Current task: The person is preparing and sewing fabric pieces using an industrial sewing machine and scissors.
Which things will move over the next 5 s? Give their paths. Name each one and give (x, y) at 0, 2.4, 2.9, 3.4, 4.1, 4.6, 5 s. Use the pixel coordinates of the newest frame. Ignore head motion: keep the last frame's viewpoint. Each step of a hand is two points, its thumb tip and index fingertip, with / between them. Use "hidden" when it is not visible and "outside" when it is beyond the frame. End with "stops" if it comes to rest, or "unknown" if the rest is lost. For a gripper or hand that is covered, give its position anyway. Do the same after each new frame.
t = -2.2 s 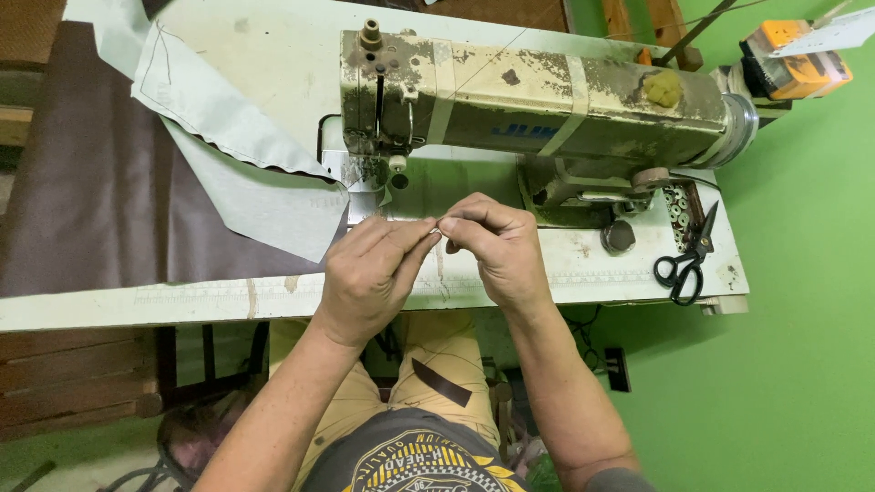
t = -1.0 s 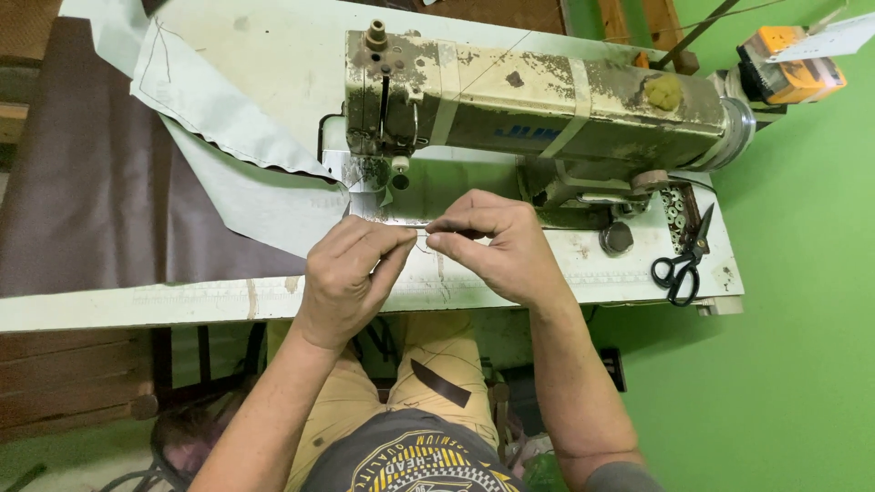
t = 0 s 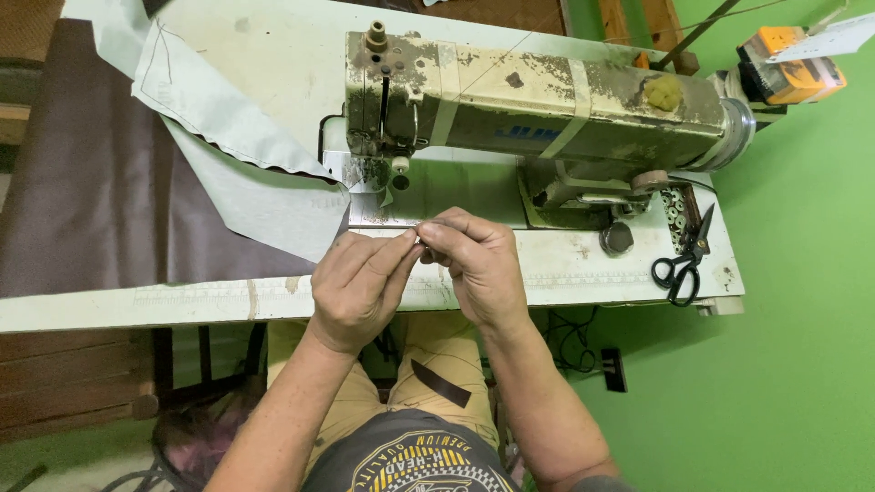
thin brown sewing thread: (418, 239) (345, 163) (341, 164) (340, 162) (359, 170) stops
left hand: (416, 241)/(418, 234) (342, 169)/(340, 164) (339, 171)/(336, 167) (336, 168)/(337, 165) (353, 170)/(352, 172) stops

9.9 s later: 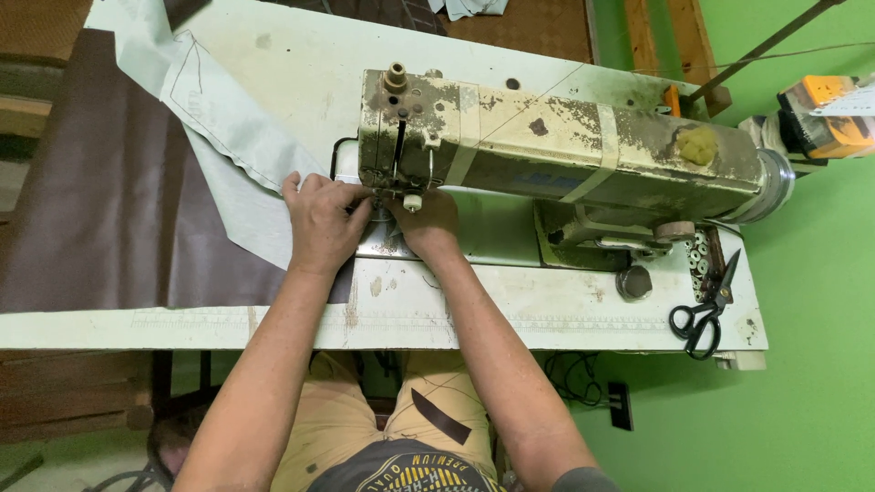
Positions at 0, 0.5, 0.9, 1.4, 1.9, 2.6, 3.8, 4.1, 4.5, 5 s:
right hand: (387, 196)/(406, 212) (389, 198)/(402, 207) (390, 197)/(402, 209) (391, 197)/(401, 208) (391, 197)/(404, 210) (392, 195)/(403, 207) (389, 200)/(399, 199) stops

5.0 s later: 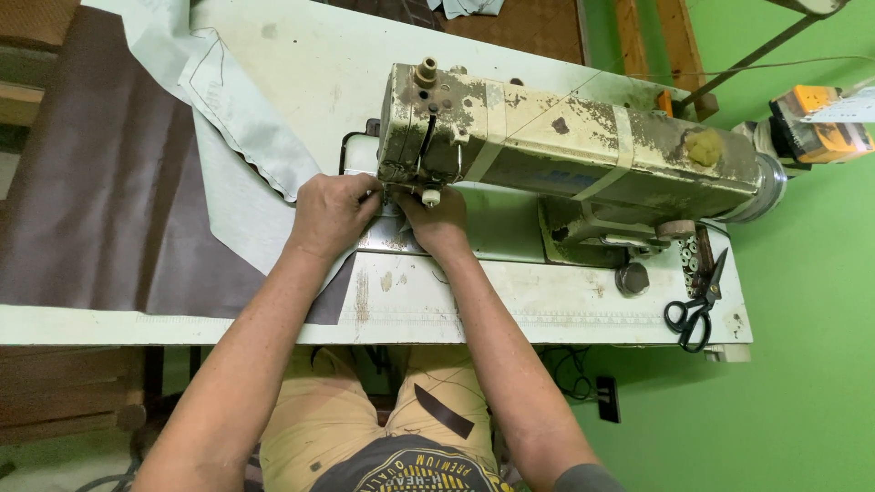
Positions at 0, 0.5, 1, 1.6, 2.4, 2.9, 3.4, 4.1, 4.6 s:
thin brown sewing thread: (383, 189) (382, 191) (383, 191) (409, 226) (412, 222) (409, 223) (407, 224) (407, 243) (442, 276)
left hand: (378, 191)/(377, 189) (379, 192)/(377, 192) (380, 193)/(378, 190) (386, 235)/(392, 237) (408, 228)/(402, 228) (404, 229)/(406, 231) (405, 229)/(405, 235) (411, 258)/(413, 261) (414, 296)/(420, 299)
right hand: (400, 196)/(408, 195) (400, 196)/(407, 196) (399, 191)/(412, 203) (429, 219)/(426, 215) (605, 210)/(578, 209) unknown

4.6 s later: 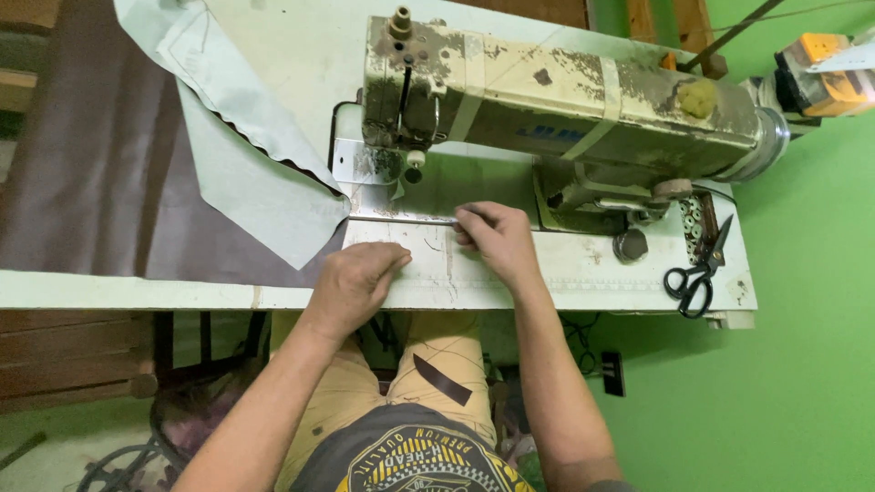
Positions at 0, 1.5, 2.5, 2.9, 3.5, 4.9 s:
pale grey fabric piece: (239, 126) (239, 126) (229, 113) (233, 116) (241, 117) (267, 104)
brown leather sheet: (109, 171) (109, 171) (109, 171) (109, 167) (117, 167) (145, 173)
thin brown sewing thread: (432, 239) (377, 193) hidden hidden hidden hidden
left hand: (404, 259)/(410, 261) (358, 181)/(358, 179) (280, 165)/(311, 141) (327, 173)/(311, 184) (337, 171)/(321, 180) (368, 132)/(364, 140)
right hand: (456, 213)/(453, 211) (394, 199)/(395, 202) (428, 154)/(433, 156) (342, 210)/(351, 193) (355, 195)/(357, 192) (382, 204)/(373, 167)

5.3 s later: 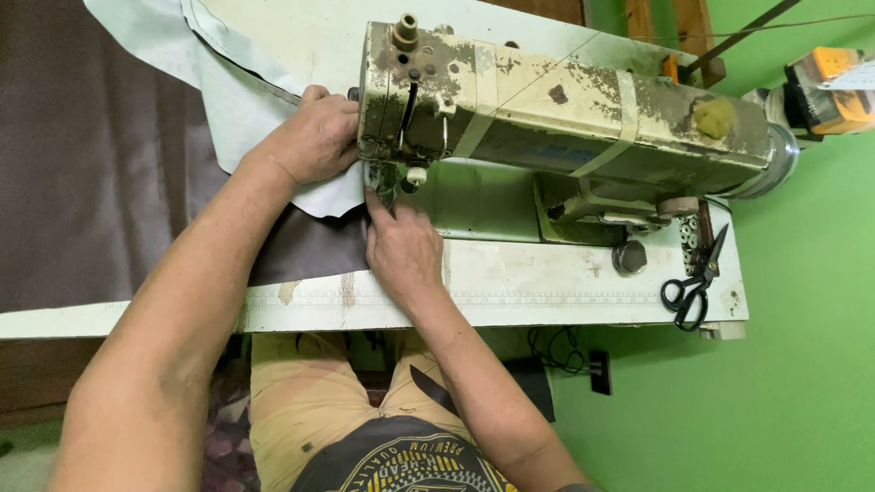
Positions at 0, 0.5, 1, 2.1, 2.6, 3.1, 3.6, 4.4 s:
left hand: (368, 143)/(358, 145) (371, 214)/(368, 200) (358, 202)/(351, 202) (346, 199)/(353, 186) (362, 195)/(364, 200) (358, 196)/(369, 198) (362, 200)/(367, 203) (365, 199)/(375, 197)
right hand: (374, 224)/(369, 186) (375, 237)/(372, 223) (379, 242)/(374, 221) (378, 252)/(375, 228) (376, 257)/(375, 231) (378, 257)/(377, 231) (524, 239)/(511, 240) (792, 133)/(780, 158)

